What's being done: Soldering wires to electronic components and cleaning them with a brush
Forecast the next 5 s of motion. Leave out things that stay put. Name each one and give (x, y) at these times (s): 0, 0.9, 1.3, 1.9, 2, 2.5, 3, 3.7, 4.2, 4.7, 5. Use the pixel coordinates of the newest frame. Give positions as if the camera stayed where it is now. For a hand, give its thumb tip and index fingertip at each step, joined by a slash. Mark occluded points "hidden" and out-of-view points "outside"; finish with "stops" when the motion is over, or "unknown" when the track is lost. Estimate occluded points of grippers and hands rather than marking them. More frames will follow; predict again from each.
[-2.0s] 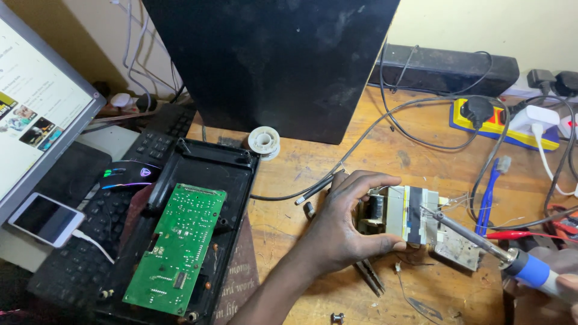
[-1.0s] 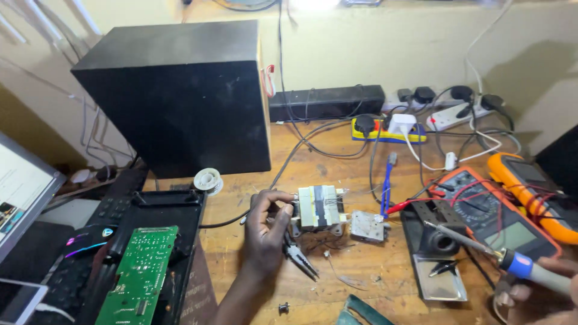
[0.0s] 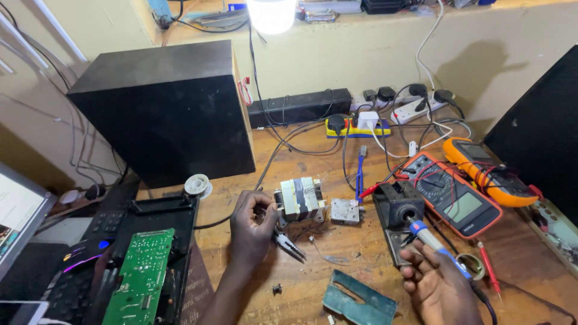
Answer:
short thin dark wire: hidden hidden (319, 233) (316, 231) (316, 232) (301, 226) (306, 225) (314, 225) hidden hidden hidden
left hand: (272, 207)/(272, 210) (275, 233)/(275, 221) (313, 232)/(311, 221) (306, 234)/(303, 236) (306, 234)/(303, 236) (291, 232)/(292, 230) (246, 209)/(246, 204) (309, 239)/(304, 225) (263, 223)/(263, 227) (283, 228)/(282, 228) (282, 226)/(280, 228)
right hand: (428, 247)/(412, 246) (318, 236)/(323, 230) (324, 232)/(325, 233) (323, 234)/(320, 230) (322, 235)/(319, 231) (335, 225)/(331, 222) (312, 234)/(306, 230) (318, 224)/(320, 231) (333, 232)/(330, 227) (338, 269)/(344, 263) (338, 268)/(340, 268)

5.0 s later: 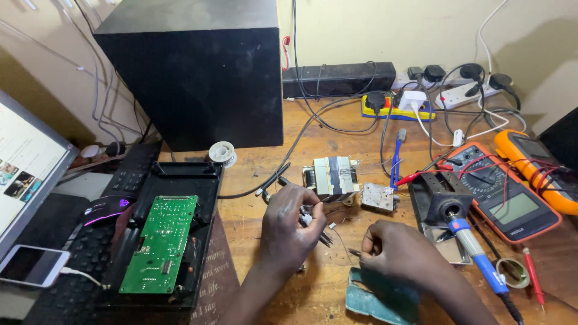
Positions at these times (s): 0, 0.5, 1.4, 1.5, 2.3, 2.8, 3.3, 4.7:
thin wire with white connector: (346, 248) (357, 195) (348, 185) (349, 185) (346, 185) (347, 189) (352, 186) (346, 188)
left hand: (318, 207)/(316, 209) (340, 192)/(337, 191) (342, 187)/(337, 189) (343, 188)/(337, 189) (342, 187)/(337, 188) (342, 187)/(336, 187) stops
right hand: (368, 258)/(369, 258) (368, 204)/(365, 192) (356, 196)/(354, 190) (356, 196)/(353, 191) (356, 198)/(355, 196) (357, 202)/(356, 202) (360, 198)/(357, 194) (354, 199)/(360, 202)

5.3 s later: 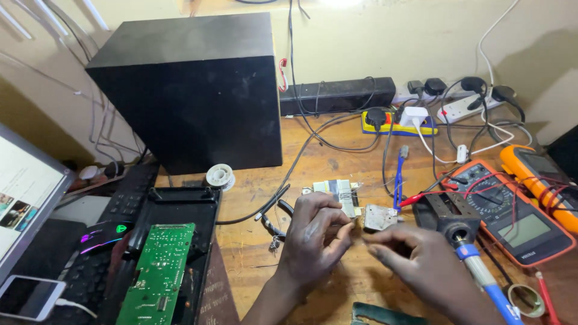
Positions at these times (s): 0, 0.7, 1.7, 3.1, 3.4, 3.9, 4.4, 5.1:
blue and grey soldering iron: (467, 252) (476, 248) (476, 292) (452, 296) (464, 285) (482, 259) (460, 244) (457, 243)
small square silver circuit module: (380, 218) (383, 218) (383, 251) (378, 250) (378, 252) (385, 256) (377, 258) (376, 258)
left hand: (348, 222)/(344, 221) (399, 249)/(399, 243) (390, 261)/(386, 260) (375, 270)/(371, 265) (377, 266)/(367, 261) (375, 264)/(376, 263) (371, 258)/(368, 260) (367, 258)/(361, 263)
right hand: (373, 247)/(367, 241) (478, 270)/(471, 251) (480, 314)/(501, 304) (448, 312)/(459, 312) (478, 298)/(478, 286) (504, 257)/(490, 248) (479, 230)/(467, 233) (476, 227)/(460, 229)

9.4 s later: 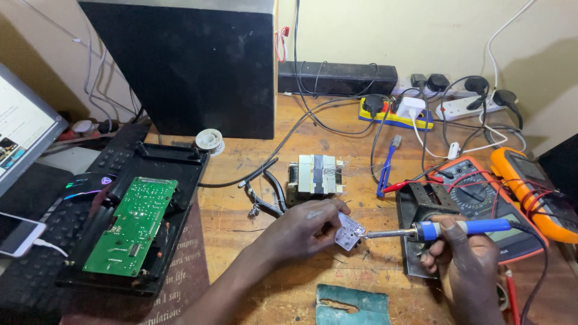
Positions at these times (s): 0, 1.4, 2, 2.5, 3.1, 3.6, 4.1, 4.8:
blue and grey soldering iron: (427, 231) (425, 229) (404, 260) (405, 265) (400, 265) (393, 272) (395, 270) (396, 269)
left hand: (338, 227)/(332, 228) (332, 231)/(331, 225) (337, 223)/(334, 220) (336, 225)/(333, 217) (336, 225)/(340, 213) stops
right hand: (448, 219)/(434, 220) (445, 225)/(438, 222) (414, 273)/(417, 261) (416, 275)/(422, 270) (409, 277)/(421, 272) (401, 291)/(400, 288) (400, 290)/(403, 269) (400, 286)/(406, 271)

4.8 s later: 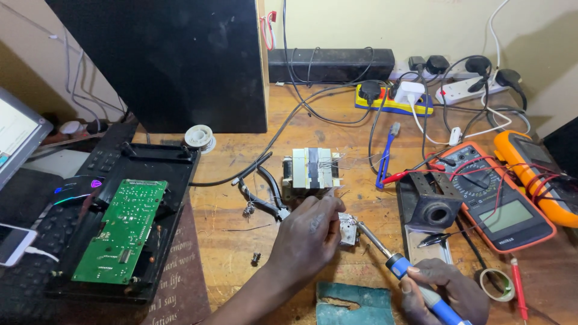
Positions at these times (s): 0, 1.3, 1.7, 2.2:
right hand: (403, 283)/(408, 267) (402, 279)/(410, 265) (397, 279)/(420, 298) (402, 284)/(409, 264)

